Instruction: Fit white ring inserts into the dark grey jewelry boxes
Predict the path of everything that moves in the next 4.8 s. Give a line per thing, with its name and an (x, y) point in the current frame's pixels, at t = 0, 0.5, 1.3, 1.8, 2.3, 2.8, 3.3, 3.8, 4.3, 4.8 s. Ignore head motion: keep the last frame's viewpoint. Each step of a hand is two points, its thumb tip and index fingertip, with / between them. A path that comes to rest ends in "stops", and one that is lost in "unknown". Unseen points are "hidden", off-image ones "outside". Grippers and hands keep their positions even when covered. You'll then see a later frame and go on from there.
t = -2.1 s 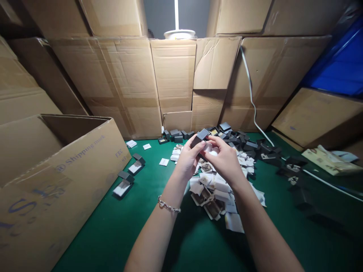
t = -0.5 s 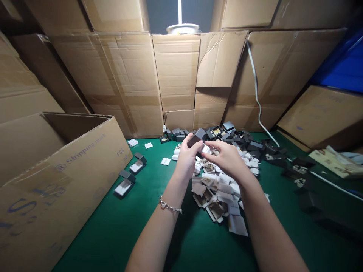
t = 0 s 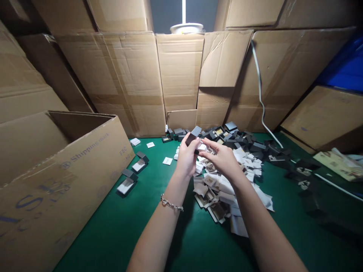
dark grey hinged jewelry box: (194, 141) (198, 142) (196, 141) (197, 141) (197, 141) (195, 141) (197, 144) (197, 145) stops
left hand: (200, 137)/(195, 132) (201, 150)/(200, 140) (198, 153)/(195, 134) (199, 153)/(197, 133) (199, 154)/(197, 136) (197, 154)/(195, 138) (196, 156)/(194, 134) (204, 158)/(191, 134) (200, 159)/(198, 140) (200, 161)/(196, 139)
right hand: (200, 152)/(200, 140) (203, 151)/(200, 149) (204, 149)/(199, 146) (203, 148)/(201, 145) (203, 146)/(201, 145) (203, 148)/(199, 146) (200, 154)/(196, 154) (202, 155)/(202, 156) (204, 153)/(202, 156) (204, 157)/(205, 159)

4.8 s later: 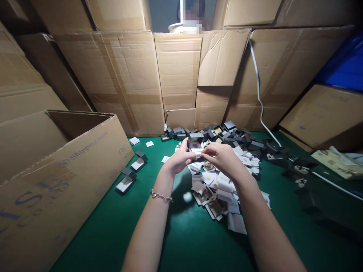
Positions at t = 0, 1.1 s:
right hand: (202, 155)/(203, 157) (201, 153)/(199, 147)

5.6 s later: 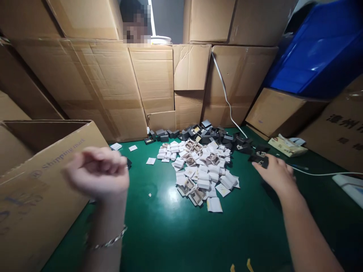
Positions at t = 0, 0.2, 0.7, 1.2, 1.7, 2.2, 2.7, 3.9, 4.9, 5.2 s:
dark grey hinged jewelry box: hidden (269, 180) (205, 150) (166, 147) (160, 145) (172, 148) (174, 149) (174, 152) (178, 154) (174, 153)
white ring insert: hidden hidden hidden hidden hidden (194, 141) (189, 142) (177, 155) (177, 158) (179, 155)
left hand: (98, 150)/(111, 156) (152, 136)/(156, 143) (197, 145)/(199, 148) (160, 141)/(166, 142) (147, 137)/(160, 140) (160, 137)/(175, 139) (164, 139)/(178, 141) (165, 140)/(172, 141) (168, 142)/(175, 144) (163, 142)/(170, 143)
right hand: (251, 162)/(262, 156) (265, 182)/(273, 180) (204, 162)/(211, 161) (183, 155)/(182, 149) (182, 189)/(183, 183) (193, 138)/(191, 138) (184, 144)/(186, 141) (179, 157)/(176, 157) (183, 155)/(180, 156) (176, 156)/(177, 150)

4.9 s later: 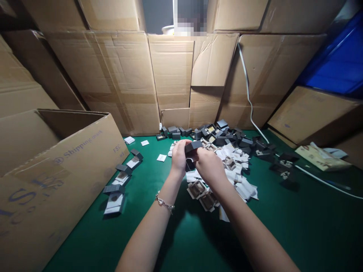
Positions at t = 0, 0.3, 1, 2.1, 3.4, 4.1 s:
dark grey hinged jewelry box: (193, 154) (189, 153) (202, 146) (198, 149) (195, 155) (194, 155)
white ring insert: (191, 159) (194, 155) (202, 151) hidden hidden hidden
left hand: (184, 141)/(191, 144) (178, 140)/(185, 141) (193, 155)/(195, 133) (200, 151)/(196, 153) (192, 157)/(196, 158) (199, 151)/(196, 150)
right hand: (198, 156)/(194, 157) (191, 156)/(192, 149) (197, 148)/(195, 143) (199, 155)/(198, 151) (200, 152)/(195, 148) (197, 152)/(189, 143)

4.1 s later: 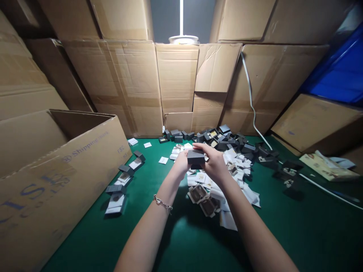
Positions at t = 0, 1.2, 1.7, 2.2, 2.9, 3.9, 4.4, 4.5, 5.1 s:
dark grey hinged jewelry box: (196, 159) (186, 143) (196, 150) (195, 149) (197, 151) (193, 148) (192, 145) (192, 145) (193, 162)
white ring insert: hidden (186, 145) (196, 151) (195, 150) hidden hidden hidden hidden hidden
white ring insert: hidden hidden hidden (210, 146) (203, 154) (196, 155) (194, 149) (194, 148) (195, 165)
left hand: (201, 155)/(198, 153) (190, 145)/(186, 139) (201, 154)/(192, 143) (201, 165)/(193, 141) (202, 165)/(195, 143) (203, 161)/(188, 139) (200, 151)/(186, 139) (200, 149)/(187, 138) (182, 140)/(194, 148)
right hand: (199, 156)/(192, 147) (203, 185)/(202, 178) (203, 169)/(203, 171) (215, 147)/(213, 148) (208, 150)/(203, 147) (200, 154)/(197, 151) (201, 158)/(195, 153) (201, 156)/(196, 152) (215, 168)/(203, 166)

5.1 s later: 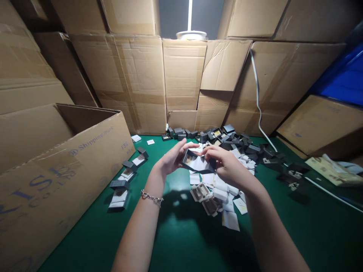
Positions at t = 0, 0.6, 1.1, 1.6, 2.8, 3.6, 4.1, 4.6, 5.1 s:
dark grey hinged jewelry box: (198, 160) (202, 179) (195, 155) (185, 147) (184, 155) (182, 163) (180, 162) (182, 158) (183, 165)
white ring insert: (200, 163) (210, 175) (196, 158) (187, 151) hidden hidden hidden hidden hidden
white ring insert: hidden hidden hidden (205, 179) (198, 161) (207, 150) (205, 149) (197, 139) (199, 143)
left hand: (188, 138)/(199, 147) (207, 176)/(207, 175) (204, 151)/(202, 149) (191, 143)/(189, 139) (192, 143)/(196, 147) (196, 149)/(194, 157) (193, 147)/(191, 152) (190, 147)/(190, 147) (195, 156)/(195, 154)
right hand: (220, 167)/(208, 165) (213, 163)/(202, 158) (220, 149)/(212, 141) (205, 184)/(206, 179) (200, 167)/(199, 164) (214, 155)/(210, 159) (211, 155)/(209, 160) (215, 140)/(213, 136) (196, 154)/(199, 136)

